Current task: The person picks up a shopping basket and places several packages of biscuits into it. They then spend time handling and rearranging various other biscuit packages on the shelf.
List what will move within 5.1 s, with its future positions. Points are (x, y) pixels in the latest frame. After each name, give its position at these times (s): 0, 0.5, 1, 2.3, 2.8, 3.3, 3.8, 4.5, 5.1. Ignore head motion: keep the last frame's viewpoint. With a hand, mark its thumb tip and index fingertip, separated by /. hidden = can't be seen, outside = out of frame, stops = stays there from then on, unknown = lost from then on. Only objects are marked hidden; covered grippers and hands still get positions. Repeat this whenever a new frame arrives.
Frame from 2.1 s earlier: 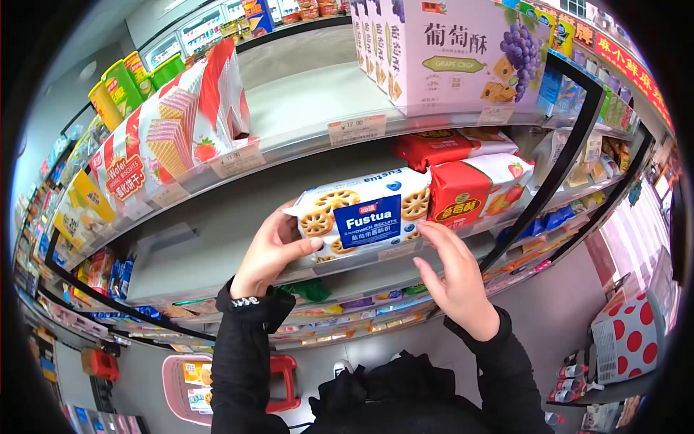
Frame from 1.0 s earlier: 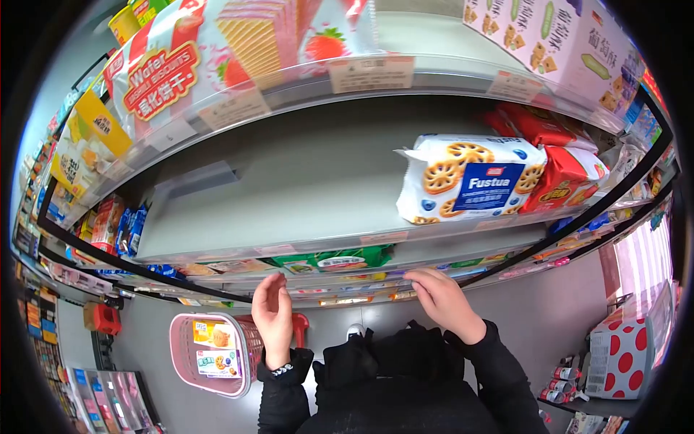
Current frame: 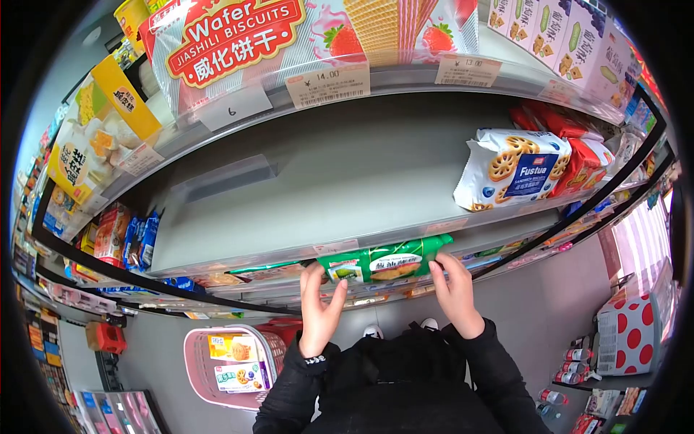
green spring onion cracker pack: (384, 261) (398, 292) (367, 248) (363, 160) (386, 144) stops
green spring onion cracker pack: hidden hidden hidden hidden hidden hidden hidden (392, 253) (407, 271)
left hand: (343, 283)/(328, 266) (357, 328)/(346, 308) (287, 302)/(268, 270) (294, 182)/(297, 156) (297, 190)/(298, 145) (361, 308)/(359, 286) (360, 299)/(361, 282) (381, 256)/(356, 234) (392, 304)/(371, 274)
right hand: (433, 265)/(436, 258) (455, 299)/(458, 293) (460, 248)/(468, 227) (425, 163)/(426, 161) (451, 220)/(446, 196) (423, 234)/(425, 220) (417, 215)/(418, 200) (469, 237)/(470, 228) (485, 288)/(484, 268)

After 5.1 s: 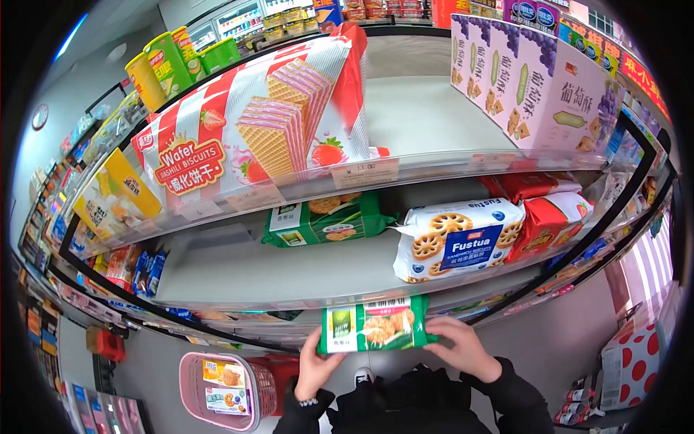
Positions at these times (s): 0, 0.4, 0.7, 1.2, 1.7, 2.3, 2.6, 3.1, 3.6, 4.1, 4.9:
green spring onion cracker pack: (374, 324) (335, 367) (292, 319) (291, 260) (299, 215) (315, 209) (317, 208) stops
left hand: (345, 354)/(329, 326) (312, 400)/(287, 376) (257, 364)/(220, 336) (253, 309)/(234, 274) (258, 237)/(246, 206) (273, 220)/(267, 194) (274, 224)/(265, 190) (317, 353)/(320, 340) (330, 350)/(333, 339) (328, 346)/(332, 337) (345, 355)/(333, 332)
right hand: (427, 348)/(428, 330) (408, 393)/(398, 378) (390, 361)/(376, 341) (374, 307)/(362, 283) (374, 235)/(369, 221) (384, 210)/(386, 212) (389, 213)/(391, 204) (392, 321)/(394, 305) (380, 284)/(380, 267) (392, 290)/(393, 275) (429, 357)/(429, 348)

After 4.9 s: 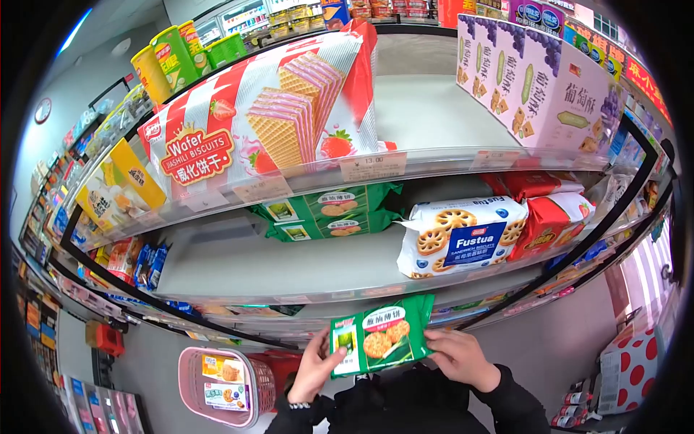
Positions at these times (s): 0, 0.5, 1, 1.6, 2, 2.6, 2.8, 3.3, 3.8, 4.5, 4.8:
green spring onion cracker pack: (380, 335) (315, 372) (300, 308) (324, 248) stops
left hand: (346, 350)/(335, 328) (295, 398)/(260, 371) (266, 356)/(203, 325) (286, 281)/(244, 241) (254, 319)/(237, 293) (301, 359)/(306, 352) (305, 370)/(309, 363) (291, 386)/(294, 378) (235, 348)/(239, 341) (229, 327)/(230, 318) (234, 319)/(222, 304)
right hand: (430, 354)/(430, 344) (370, 399)/(363, 378) (379, 337)/(384, 331) (381, 292)/(380, 277) (387, 322)/(387, 307) (359, 368)/(355, 358) (374, 377)/(369, 368) (377, 381)/(375, 376) (285, 360)/(284, 353) (290, 344)/(290, 337) (287, 326)/(293, 310)

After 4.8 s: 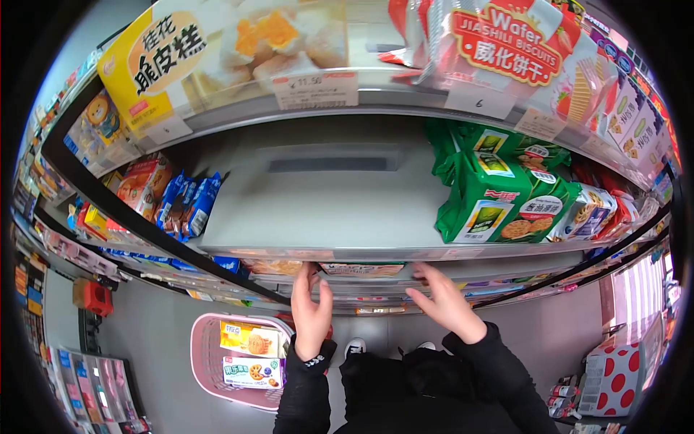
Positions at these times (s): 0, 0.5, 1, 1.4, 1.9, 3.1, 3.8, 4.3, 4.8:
green and white walnut biscuit pack: (363, 269) (376, 283) (353, 315) (314, 240) (290, 162) (344, 139) (350, 144) stops
left hand: (322, 283)/(304, 262) (335, 299)/(330, 273) (311, 332)/(296, 311) (252, 239)/(255, 207) (227, 172)/(236, 159) (322, 131)/(318, 115) (338, 323)/(339, 285) (350, 259)/(337, 240) (351, 269)/(340, 252)
right hand: (412, 290)/(418, 270) (408, 292)/(405, 274) (398, 336)/(406, 308) (372, 281)/(385, 222) (350, 229)/(371, 169) (373, 153)/(383, 143) (421, 298)/(425, 275) (392, 236)/(397, 219) (400, 249)/(406, 229)

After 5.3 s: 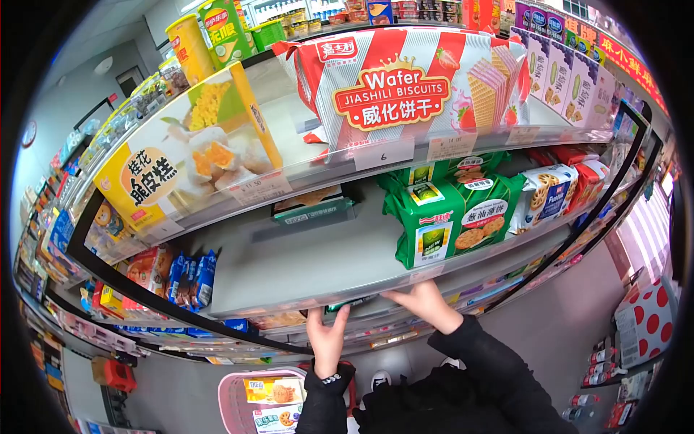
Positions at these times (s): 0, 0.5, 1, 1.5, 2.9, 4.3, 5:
green and white walnut biscuit pack: (352, 302) (363, 346) (304, 303) (278, 212) (306, 204) stops
green and white walnut biscuit pack: hidden hidden hidden hidden hidden (299, 351) (307, 192)
left hand: (346, 308)/(333, 299) (356, 391)/(330, 369) (289, 369)/(254, 335) (255, 219)/(247, 193) (343, 307)/(324, 289) (282, 409)/(257, 411) (260, 230)/(247, 192)
right hand: (385, 295)/(390, 269) (407, 376)/(398, 344) (361, 355)/(351, 310) (316, 219)/(313, 198) (381, 285)/(384, 263) (359, 384)/(325, 384) (340, 203)/(328, 189)

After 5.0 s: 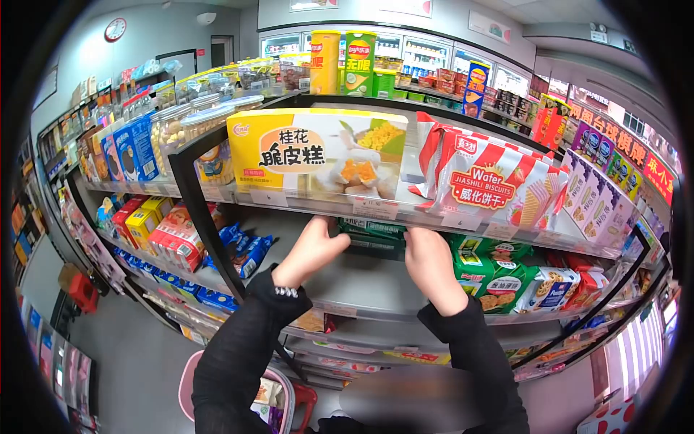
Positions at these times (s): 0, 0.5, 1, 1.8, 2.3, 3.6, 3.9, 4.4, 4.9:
green and white walnut biscuit pack: hidden hidden hidden hidden (380, 337) (373, 261) (382, 268) (386, 263) (388, 265)
left hand: (342, 237)/(340, 204) (348, 232)/(351, 209) (350, 231)/(354, 217) (365, 332)/(360, 314) (353, 322)/(355, 321) (336, 277)/(336, 248) (347, 285)/(347, 252) (355, 280)/(351, 254) (355, 286)/(350, 260)
right hand: (412, 242)/(407, 230) (401, 267)/(391, 236) (408, 260)/(403, 246) (399, 319)/(403, 311) (404, 331)/(405, 331) (411, 294)/(419, 269) (415, 304)/(425, 277) (411, 304)/(427, 270) (407, 312)/(429, 272)

